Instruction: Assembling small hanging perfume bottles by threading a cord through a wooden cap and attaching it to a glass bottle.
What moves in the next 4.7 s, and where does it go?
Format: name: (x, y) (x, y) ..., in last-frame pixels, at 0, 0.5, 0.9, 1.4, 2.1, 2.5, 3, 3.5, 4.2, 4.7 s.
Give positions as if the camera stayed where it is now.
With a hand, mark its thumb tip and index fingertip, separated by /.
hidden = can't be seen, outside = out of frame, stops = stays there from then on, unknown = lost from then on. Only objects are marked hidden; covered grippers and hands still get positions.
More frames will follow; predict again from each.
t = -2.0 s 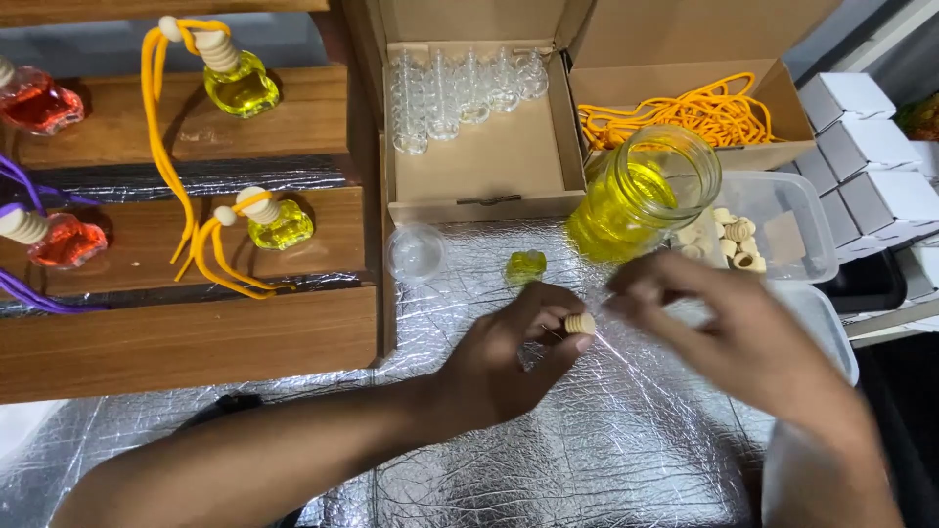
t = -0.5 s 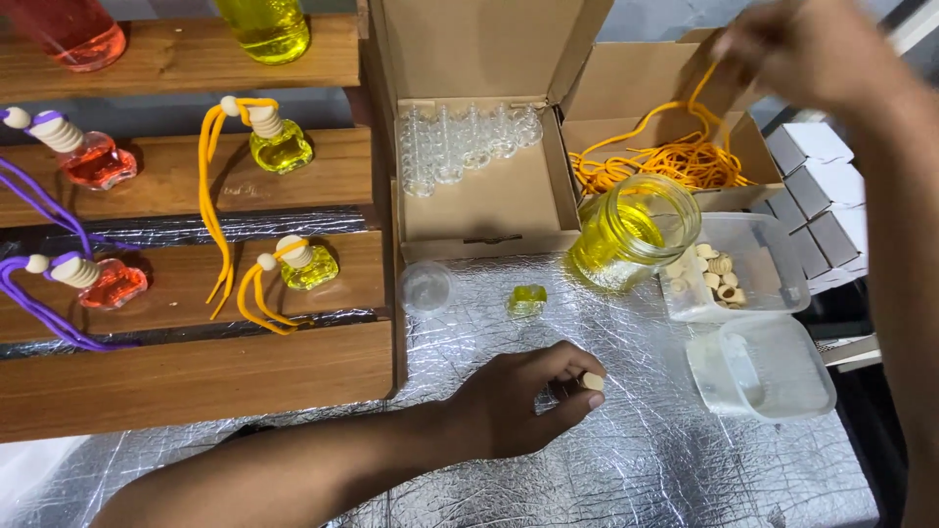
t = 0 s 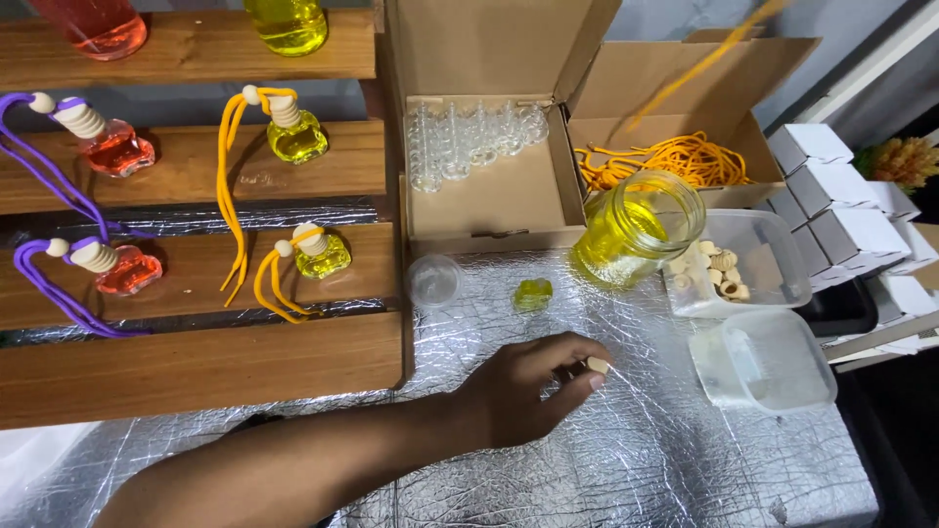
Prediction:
ribbed wooden cap: (597, 365) (568, 320) (542, 295) (554, 302) (558, 307) (567, 321) (567, 318) (565, 312) (565, 317) (563, 306)
orange cord: (661, 188) (616, 298) (570, 411) (575, 411) (575, 426) (577, 437) (585, 435) (583, 434) (580, 435) (584, 426)
left hand: (593, 381)/(605, 365) (567, 322)/(579, 306) (532, 298)/(541, 284) (555, 315)/(558, 293) (568, 325)/(554, 298) (575, 336)/(567, 319) (572, 334)/(570, 308) (569, 328)/(562, 300) (569, 333)/(572, 305) (565, 319)/(566, 292)

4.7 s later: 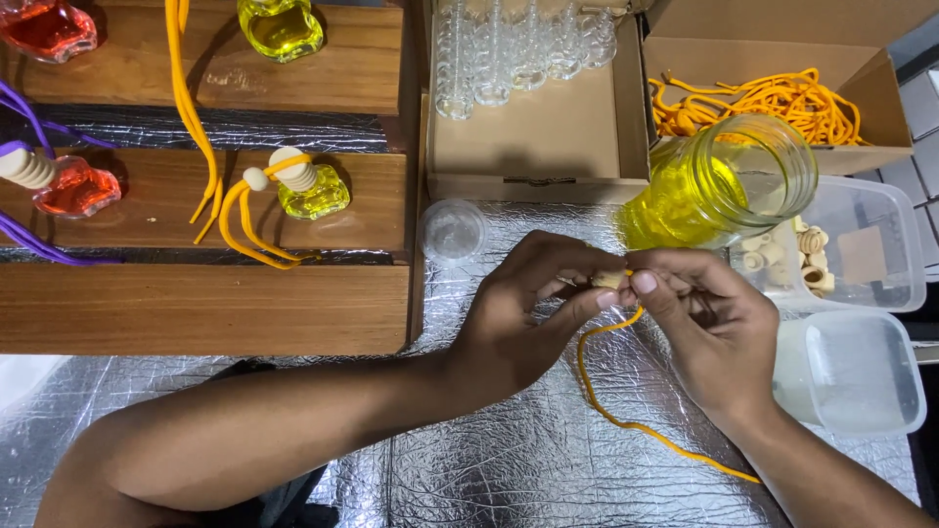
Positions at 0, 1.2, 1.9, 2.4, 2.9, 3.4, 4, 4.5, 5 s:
ribbed wooden cap: (609, 280) (620, 287) (619, 298) (654, 284) (622, 305) (645, 296) (623, 304) (627, 298) (666, 274)
orange cord: (609, 418) (626, 408) (630, 409) (641, 391) (644, 395) (646, 395) (657, 389) (662, 385) (702, 360)
left hand: (610, 297)/(615, 263) (599, 290)/(606, 280) (592, 287)/(588, 292) (602, 308)/(600, 311) (604, 298)/(603, 309) (604, 302)/(606, 319) (607, 297)/(617, 286) (604, 296)/(600, 304) (609, 302)/(607, 310)
right hand: (641, 285)/(641, 266) (629, 310)/(649, 273) (625, 315)/(630, 280) (663, 302)/(673, 270) (627, 322)/(635, 285) (640, 308)/(654, 278) (628, 322)/(635, 286) (622, 313)/(633, 287) (667, 289)/(687, 283)

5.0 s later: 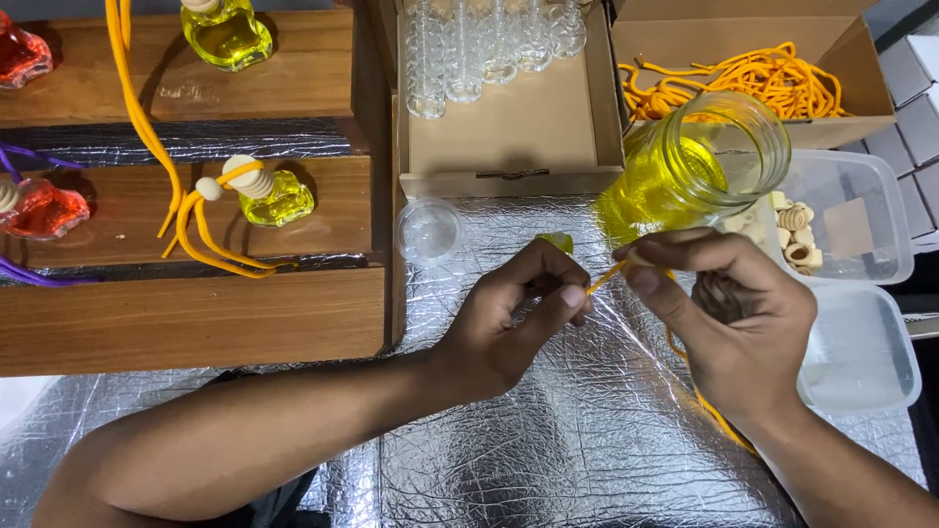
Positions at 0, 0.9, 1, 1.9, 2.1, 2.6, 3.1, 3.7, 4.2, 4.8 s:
ribbed wooden cap: (638, 260) (600, 295) (605, 296) (594, 289) (593, 296) (615, 277) (621, 273) (610, 278) (630, 270) (635, 259)
orange cord: (675, 345) (628, 391) (615, 386) (560, 327) (553, 337) (575, 329) (616, 325) (621, 321) (599, 290) (598, 297)
left hand: (576, 291)/(578, 300) (589, 323)/(598, 285) (588, 318)/(592, 291) (570, 289)/(574, 305) (569, 292)/(572, 311) (575, 300)/(567, 321) (583, 336)/(557, 349) (585, 294)/(600, 308) (601, 323)/(605, 324) (624, 455)/(615, 381)
right hand: (640, 276)/(659, 268) (607, 311)/(617, 287) (612, 312)/(619, 288) (604, 297)/(606, 277) (605, 301)/(610, 288) (630, 282)/(648, 280) (638, 279)/(651, 276) (624, 280)/(636, 271) (647, 275)/(654, 274) (657, 264)/(668, 259)

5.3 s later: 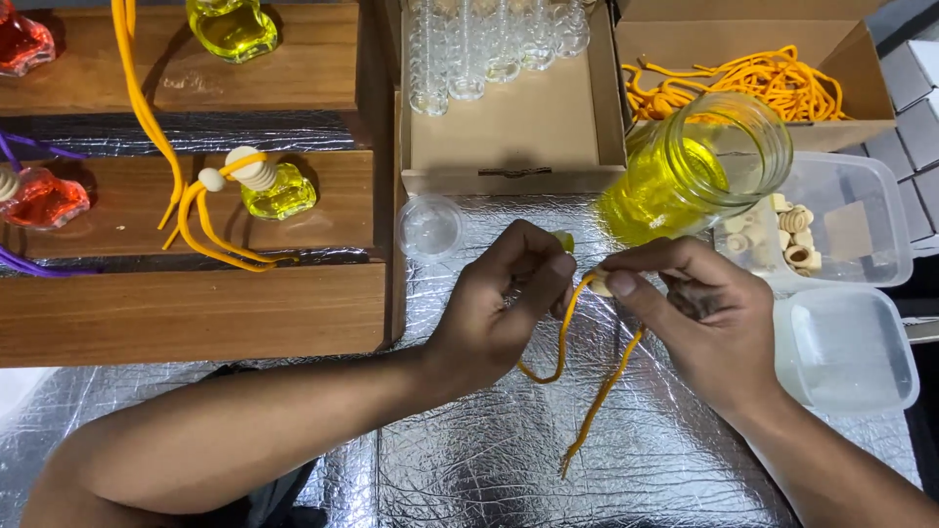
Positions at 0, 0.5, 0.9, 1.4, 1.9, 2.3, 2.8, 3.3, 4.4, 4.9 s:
ribbed wooden cap: (600, 282) (604, 274) (616, 263) (631, 252) (599, 307) (599, 305) (594, 298) (608, 278) (637, 257) (607, 271)
orange cord: (574, 296) (574, 306) (588, 271) (601, 267) (570, 323) (575, 316) (581, 316) (592, 316) (603, 273) (590, 270)
left hand: (567, 266)/(561, 277) (585, 287)/(590, 267) (579, 289)/(596, 256) (581, 310)/(596, 369) (568, 281)/(649, 283) (574, 288)/(618, 314) (575, 287)/(622, 322) (586, 302)/(625, 318) (629, 419)/(631, 429) (582, 289)/(589, 262)
right hand: (615, 285)/(619, 268) (618, 278)/(626, 268) (629, 265)/(643, 262) (652, 252)/(661, 251) (614, 318)/(620, 289) (613, 309)/(615, 290) (611, 301)/(616, 294) (621, 277)/(634, 274) (658, 254)/(665, 263) (623, 272)/(632, 271)

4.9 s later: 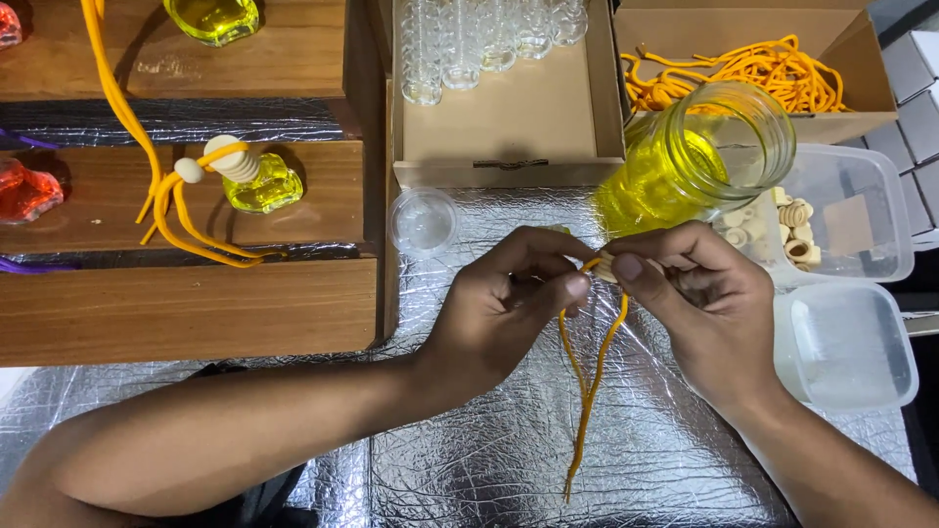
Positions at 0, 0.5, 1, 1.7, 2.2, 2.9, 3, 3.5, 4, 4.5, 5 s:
ribbed wooden cap: (606, 267) (613, 262) (614, 266) (613, 271) (648, 240) (611, 270) (619, 260) (626, 252) (635, 248) (633, 248) (627, 254)
orange cord: (588, 265) (587, 268) (582, 267) (593, 277) (628, 260) (596, 290) (603, 284) (609, 277) (616, 271) (615, 269) (593, 265)
left hand: (580, 285)/(587, 257) (571, 283)/(599, 250) (560, 280)/(576, 237) (576, 302)/(603, 298) (617, 369)/(654, 385) (593, 491)/(591, 508) (594, 493)/(591, 501) (602, 502)/(588, 507) (601, 499)/(578, 509) (584, 515)/(587, 508) (570, 274)/(582, 252)
right hand: (622, 268)/(631, 267) (627, 260)/(624, 248) (627, 267)/(627, 255) (634, 270)/(641, 269) (672, 240)/(674, 227) (625, 267)/(608, 248) (640, 264)/(629, 253) (644, 250)/(632, 243) (656, 245)/(646, 240) (654, 244)/(642, 238) (645, 254)/(632, 244)

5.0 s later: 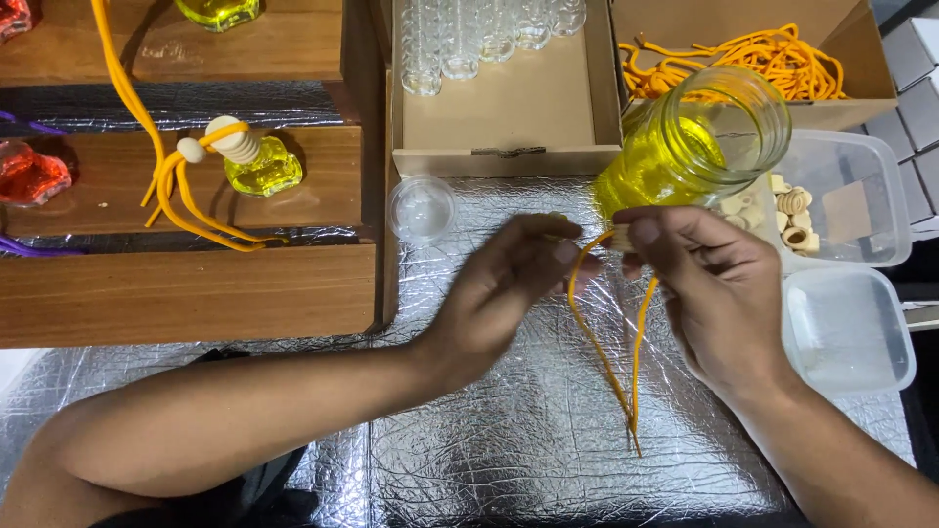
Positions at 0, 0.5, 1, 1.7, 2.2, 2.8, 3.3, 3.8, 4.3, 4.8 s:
ribbed wooden cap: (622, 238) (604, 244) (608, 244) (580, 286) (640, 228) (639, 231) (619, 242) (606, 248) (605, 247) (622, 241)
orange cord: (588, 249) (585, 248) (586, 249) (561, 281) (620, 245) (620, 247) (590, 250) (588, 251) (584, 251) (593, 245)
left hand: (565, 257)/(578, 235) (573, 263)/(588, 237) (573, 264)/(593, 238) (551, 254)/(606, 251) (612, 345)/(642, 355) (598, 482)/(586, 492) (605, 310)/(626, 303) (575, 268)/(587, 245) (574, 268)/(588, 241) (560, 283)/(634, 271)
right hand: (640, 237)/(627, 228) (618, 243)/(605, 223) (624, 241)/(609, 225) (596, 286)/(594, 267) (661, 228)/(665, 217) (658, 229)/(662, 219) (635, 242)/(633, 233) (621, 241)/(612, 232) (619, 242)/(615, 232) (639, 245)/(637, 236)

